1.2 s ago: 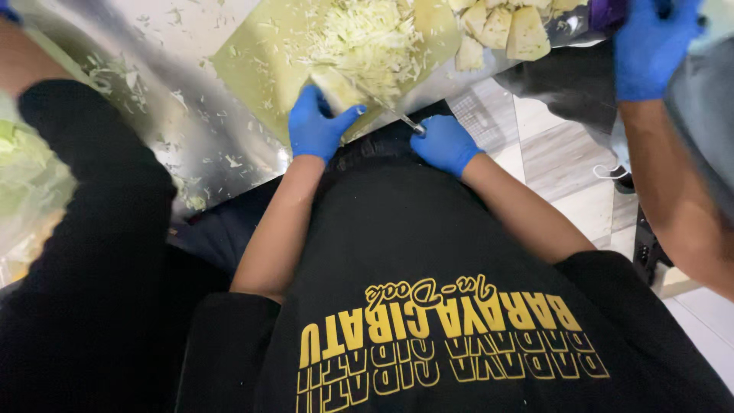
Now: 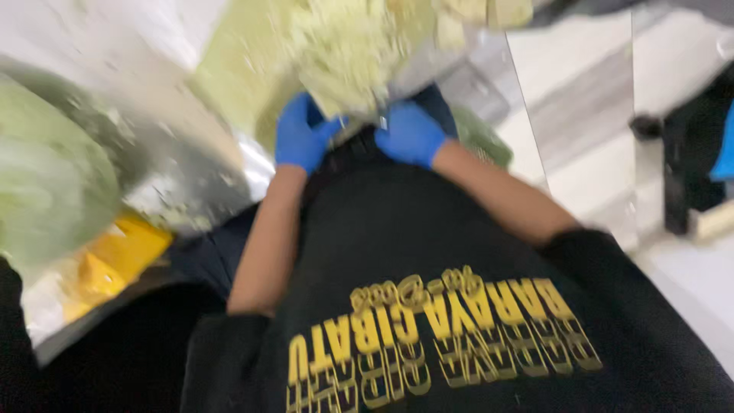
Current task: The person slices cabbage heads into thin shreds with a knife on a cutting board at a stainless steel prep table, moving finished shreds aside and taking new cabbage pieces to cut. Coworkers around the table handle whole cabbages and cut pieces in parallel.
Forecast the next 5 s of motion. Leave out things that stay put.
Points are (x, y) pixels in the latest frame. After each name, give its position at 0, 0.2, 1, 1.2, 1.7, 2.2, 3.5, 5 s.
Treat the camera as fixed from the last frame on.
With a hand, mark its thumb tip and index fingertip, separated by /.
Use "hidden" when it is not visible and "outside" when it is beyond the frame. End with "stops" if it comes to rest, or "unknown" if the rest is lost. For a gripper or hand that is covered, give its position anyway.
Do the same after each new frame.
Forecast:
kitchen knife: (365, 117) (359, 116) (339, 103) (341, 95) (348, 109) (343, 96) (336, 102) (361, 39)
pale cabbage wedge: (329, 99) (329, 100) (319, 105) (320, 100) (316, 98) (321, 98) (314, 101) (298, 48)
left hand: (344, 118)/(320, 100) (339, 122)/(315, 102) (327, 120)/(303, 98) (326, 119)/(304, 96) (328, 113)/(302, 92) (326, 114)/(302, 102) (319, 116)/(300, 98) (321, 55)/(277, 46)
right hand: (380, 124)/(388, 121) (378, 128)/(386, 128) (373, 126)/(383, 126) (372, 119)/(380, 121) (374, 125)/(382, 123) (372, 120)/(382, 122) (366, 126)/(370, 124) (382, 46)/(396, 42)

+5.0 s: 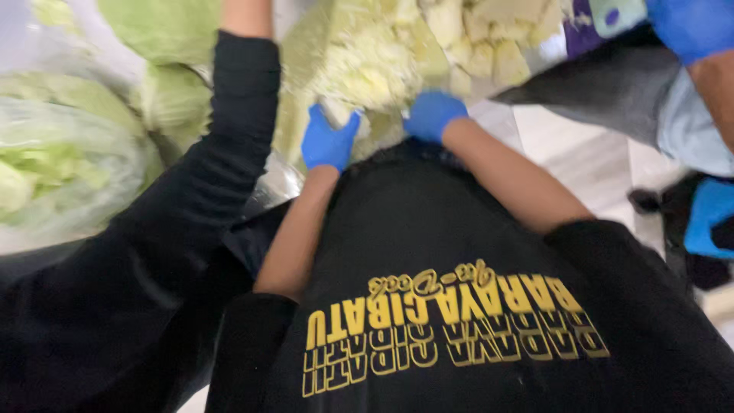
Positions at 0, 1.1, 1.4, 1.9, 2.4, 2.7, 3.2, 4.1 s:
kitchen knife: (390, 109) (426, 57) (425, 60) (405, 38) (463, 54) (432, 86) (388, 120) (360, 115)
pale cabbage wedge: (287, 117) (287, 117) (287, 117) (287, 117) (286, 123) (314, 123) (310, 106) (326, 103)
heap of shredded cabbage: (367, 67) (360, 47) (360, 46) (352, 41) (360, 62) stops
left hand: (355, 118)/(319, 106) (352, 45)/(344, 23) (352, 37)/(344, 24) (375, 93)/(373, 74) (302, 120)/(284, 111) (315, 122)/(301, 112) (324, 121)/(301, 107) (343, 112)/(327, 107)
right hand: (407, 116)/(420, 114) (432, 106)/(444, 113) (428, 104)/(443, 111) (389, 48)/(394, 40) outside/(472, 8) (435, 124)/(435, 118) (423, 137)/(438, 132) (400, 139)/(407, 133)

